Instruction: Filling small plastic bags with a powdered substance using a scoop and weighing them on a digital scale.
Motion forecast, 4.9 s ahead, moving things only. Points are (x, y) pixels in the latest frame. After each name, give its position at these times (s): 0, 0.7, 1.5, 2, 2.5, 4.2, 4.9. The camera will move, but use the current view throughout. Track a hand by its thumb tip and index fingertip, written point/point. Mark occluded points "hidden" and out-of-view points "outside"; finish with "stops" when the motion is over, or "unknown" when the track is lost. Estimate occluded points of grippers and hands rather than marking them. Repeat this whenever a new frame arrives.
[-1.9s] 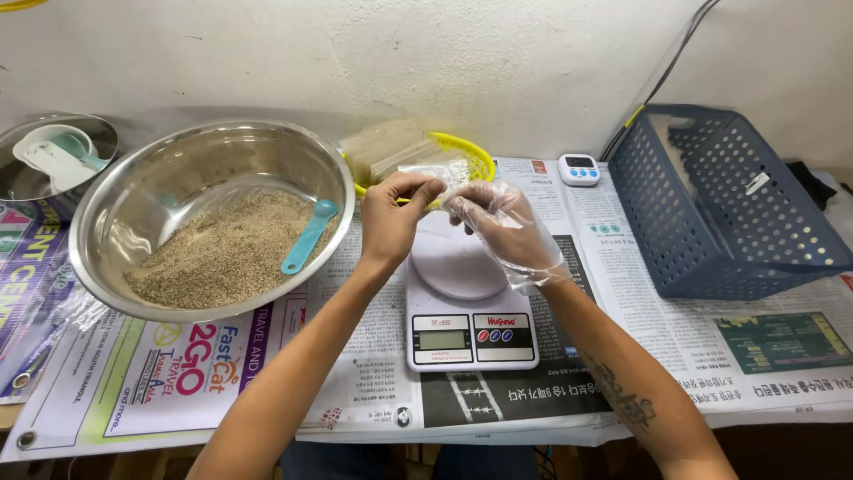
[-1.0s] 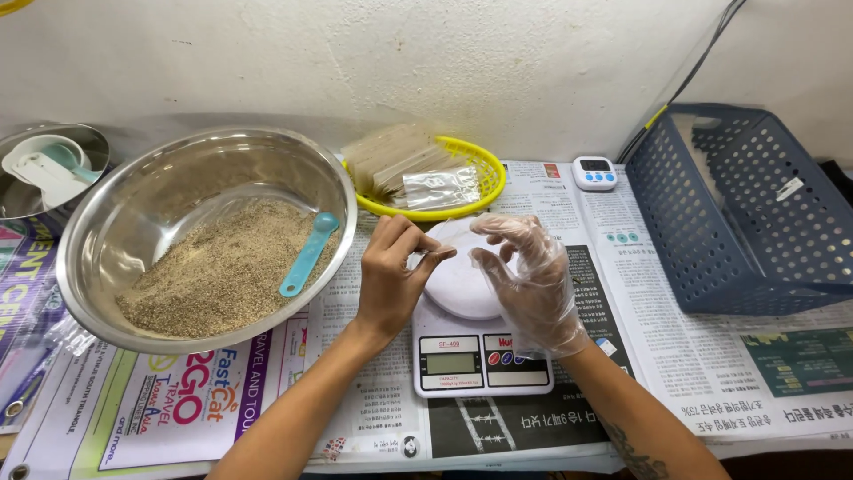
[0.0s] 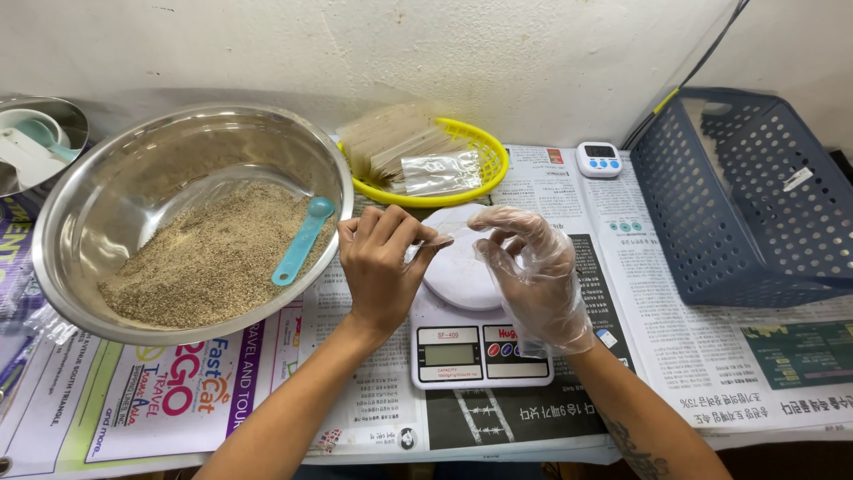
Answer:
small clear plastic bag: (460, 240) (459, 241) (444, 247) (444, 257) (461, 271) (43, 181) (49, 184)
teal plastic measuring scoop: (303, 241) (303, 241) (303, 241) (303, 241) (303, 241) (257, 240) (280, 173)
left hand: (445, 233)/(430, 240) (443, 232)/(430, 243) (449, 241)/(447, 239) (444, 235)/(449, 240) (445, 247)/(453, 252) (74, 162)/(39, 180) (81, 165)/(47, 185)
right hand: (477, 240)/(479, 216) (475, 240)/(467, 223) (458, 248)/(447, 252) (440, 274)/(429, 261) (433, 300)/(428, 264) (244, 247)/(247, 254) (247, 144)/(260, 146)

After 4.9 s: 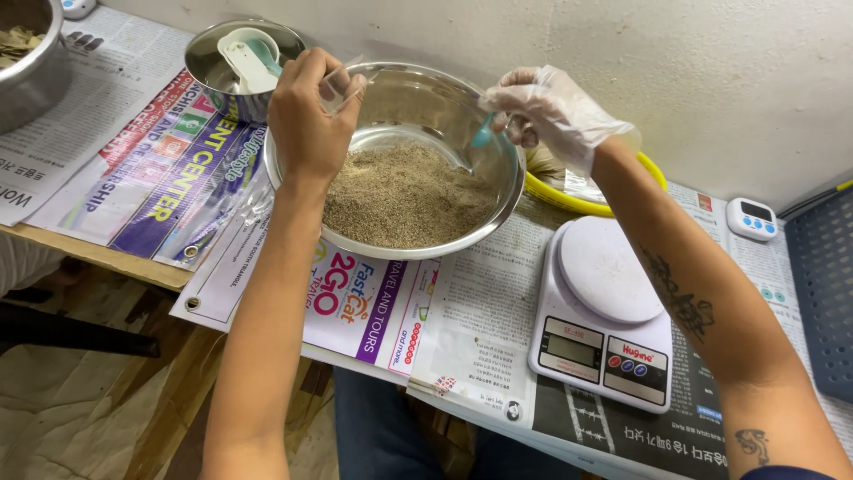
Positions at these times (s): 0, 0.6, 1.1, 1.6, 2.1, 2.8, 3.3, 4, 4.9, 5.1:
small clear plastic bag: (340, 85) (367, 111) (340, 87) (350, 134) (353, 146) (346, 147) (346, 145) (352, 145) (420, 101) (423, 111)
teal plastic measuring scoop: (485, 132) (462, 133) (466, 131) (459, 124) (451, 151) (473, 167) (457, 138) (465, 176) (497, 70) (479, 76)
left hand: (362, 78)/(343, 85) (381, 106)/(364, 107) (352, 76)/(342, 86) (367, 144)/(351, 144) (366, 140)/(354, 146) (366, 148)/(351, 151) (364, 149)/(350, 150) (362, 152)/(354, 147) (434, 131)/(412, 124) (452, 135)/(438, 127)
right hand: (490, 97)/(491, 103) (486, 123)/(493, 139) (477, 113)/(518, 143) (476, 121)/(484, 126) (463, 154)/(462, 148) (491, 148)/(496, 158) (489, 129)/(478, 129) (497, 170)/(488, 174) (556, 68)/(536, 58) (539, 66)/(519, 57)

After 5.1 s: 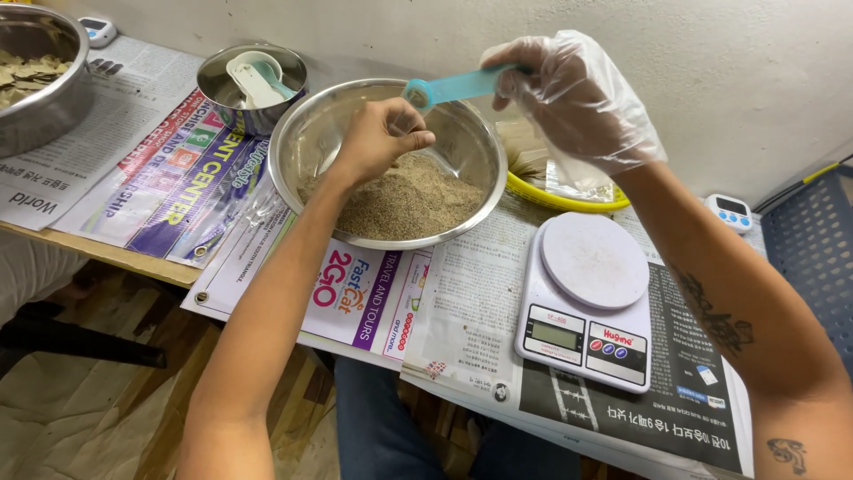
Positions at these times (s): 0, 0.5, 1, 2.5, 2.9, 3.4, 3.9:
small clear plastic bag: (408, 120) (407, 123) (377, 110) (399, 131) (369, 111) (469, 112) (614, 181)
teal plastic measuring scoop: (456, 87) (449, 82) (482, 57) (445, 76) (485, 115) (458, 191) (458, 191)
left hand: (435, 140)/(422, 133) (422, 116)/(432, 142) (387, 116)/(399, 111) (381, 97)/(427, 135) (388, 105)/(404, 113) (490, 99)/(520, 128) (620, 136)/(641, 158)
right hand: (501, 76)/(484, 68) (492, 68)/(473, 63) (529, 65)/(519, 49) (490, 70)/(471, 64) (499, 127)/(509, 123) (530, 176)/(532, 134) (625, 198)/(635, 164)

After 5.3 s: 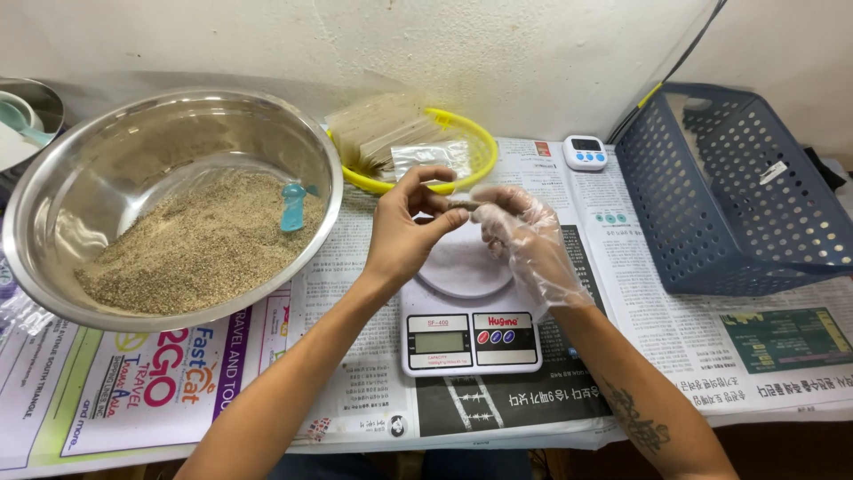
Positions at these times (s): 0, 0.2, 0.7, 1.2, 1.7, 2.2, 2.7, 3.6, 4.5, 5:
small clear plastic bag: (461, 203) (473, 215) (477, 227) (477, 225) (470, 224) (476, 220) (473, 230) (463, 208) (467, 237) (474, 237)
left hand: (469, 213)/(456, 177) (470, 228)/(458, 180) (473, 237)/(458, 174) (462, 215)/(453, 168) (464, 222)/(450, 178) (469, 219)/(457, 210) (468, 213)/(466, 223) (426, 194)/(428, 210) (444, 192)/(439, 202) (458, 206)/(452, 225)
right hand: (480, 208)/(474, 198) (488, 212)/(487, 188) (487, 216)/(478, 209) (495, 214)/(491, 197) (483, 233)/(475, 209) (496, 221)/(486, 199) (488, 221)/(484, 224) (544, 180)/(532, 172) (486, 234)/(474, 220) (483, 226)/(486, 217)

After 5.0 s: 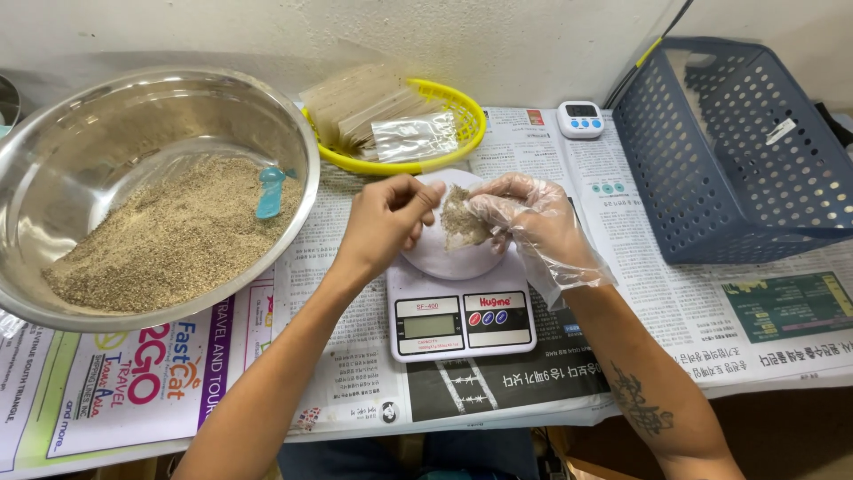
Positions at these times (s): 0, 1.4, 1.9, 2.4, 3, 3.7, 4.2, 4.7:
left hand: (442, 184)/(438, 205) (449, 197)/(445, 188) (452, 192)/(449, 179) (451, 196)/(443, 171) (443, 200)/(434, 177) (442, 202)/(441, 184) (449, 211)/(439, 183) (446, 213)/(431, 179)
right hand: (470, 205)/(473, 195) (471, 214)/(480, 180) (469, 209)/(480, 173) (465, 207)/(469, 177) (484, 189)/(488, 167) (477, 204)/(482, 177) (471, 206)/(468, 182) (469, 209)/(483, 182)

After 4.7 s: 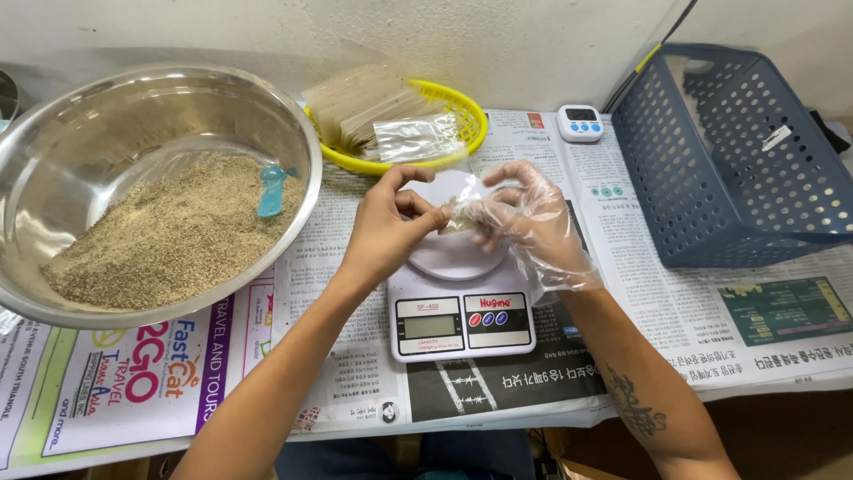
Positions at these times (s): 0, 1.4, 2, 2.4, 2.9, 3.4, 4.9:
small clear plastic bag: (462, 211) (454, 215) (454, 215) (454, 215) (447, 217) (412, 222) (822, 155)
left hand: (448, 214)/(433, 179) (425, 192)/(430, 191) (418, 196)/(421, 189) (417, 182)/(413, 177) (445, 216)/(407, 184) (404, 198)/(400, 199) (817, 129)/(809, 99)
right hand: (470, 210)/(484, 183) (447, 357)/(476, 312) (499, 293)/(498, 289) (485, 180)/(482, 179) (486, 198)/(482, 198) (477, 204)/(473, 199) (850, 159)/(843, 140)

